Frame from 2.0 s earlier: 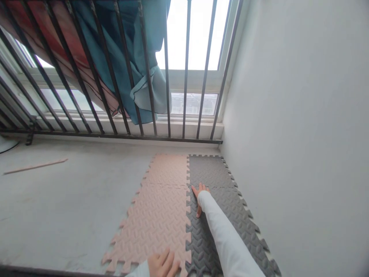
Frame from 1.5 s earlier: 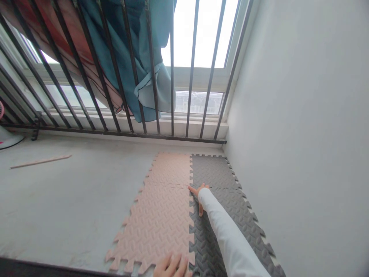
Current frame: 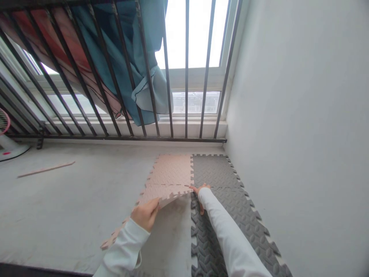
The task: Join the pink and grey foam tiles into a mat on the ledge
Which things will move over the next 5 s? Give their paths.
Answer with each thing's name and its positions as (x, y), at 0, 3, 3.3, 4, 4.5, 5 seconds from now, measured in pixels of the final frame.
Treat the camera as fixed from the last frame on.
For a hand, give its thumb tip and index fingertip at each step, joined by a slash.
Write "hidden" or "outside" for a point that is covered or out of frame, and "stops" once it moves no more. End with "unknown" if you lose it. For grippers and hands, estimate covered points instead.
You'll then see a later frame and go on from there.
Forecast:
pink foam tile: (148, 211) (97, 215) (97, 215) (97, 215) hidden hidden
pink foam tile: (171, 169) (168, 154) (152, 167) (100, 211) (97, 211) (92, 216)
left hand: (159, 204)/(163, 201) (169, 154)/(168, 154) unknown

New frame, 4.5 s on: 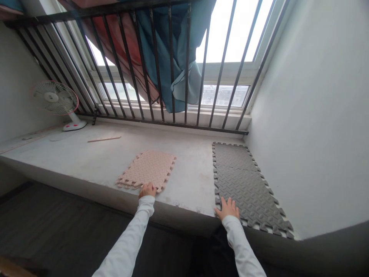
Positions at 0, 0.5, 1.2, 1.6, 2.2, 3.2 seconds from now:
pink foam tile: (148, 168) (146, 169) (146, 171) (150, 175) (147, 176) (146, 176)
left hand: (153, 187)/(153, 188) (152, 188)/(153, 188) (149, 194)/(150, 194) (155, 199)/(156, 200) (159, 202)/(158, 202) (169, 198)/(173, 198)

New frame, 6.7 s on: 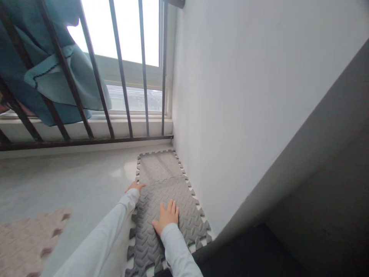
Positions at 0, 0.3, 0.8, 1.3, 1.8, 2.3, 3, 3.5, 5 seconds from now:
grey foam tile: (160, 166) (160, 162) (160, 152) (52, 159) outside outside outside outside outside
right hand: (150, 220)/(162, 203) (150, 223)/(161, 204) (151, 223)/(162, 204) (168, 212)/(172, 203) (148, 259)/(154, 238) (152, 266)/(157, 245) (152, 266)/(157, 246) (154, 268)/(159, 250) (155, 271)/(157, 257)

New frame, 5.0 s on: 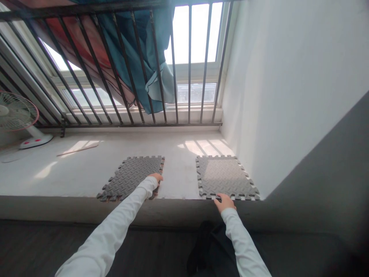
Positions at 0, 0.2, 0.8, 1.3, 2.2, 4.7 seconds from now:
grey foam tile: (224, 176) (224, 176) (224, 176) (224, 176) (224, 176) (136, 175)
right hand: (216, 198)/(216, 194) (217, 199)/(216, 194) (216, 198)/(216, 194) (217, 198)/(216, 194) (214, 199)/(213, 193) (221, 198)/(223, 190)

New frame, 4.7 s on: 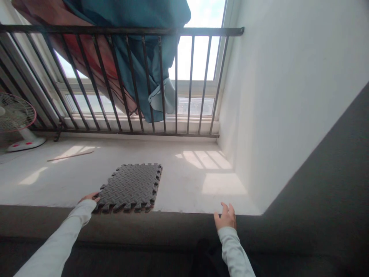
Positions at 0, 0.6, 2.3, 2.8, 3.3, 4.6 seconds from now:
left hand: (98, 198)/(103, 195) (151, 202)/(158, 194) unknown

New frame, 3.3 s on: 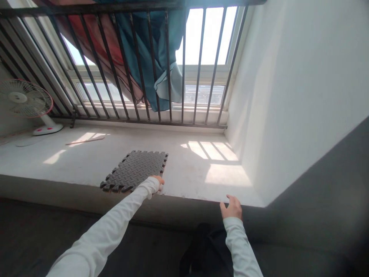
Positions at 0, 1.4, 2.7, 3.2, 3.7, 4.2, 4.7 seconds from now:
left hand: (161, 189)/(164, 184) (154, 191)/(149, 182) (164, 164)/(166, 162) (166, 161)/(164, 159) stops

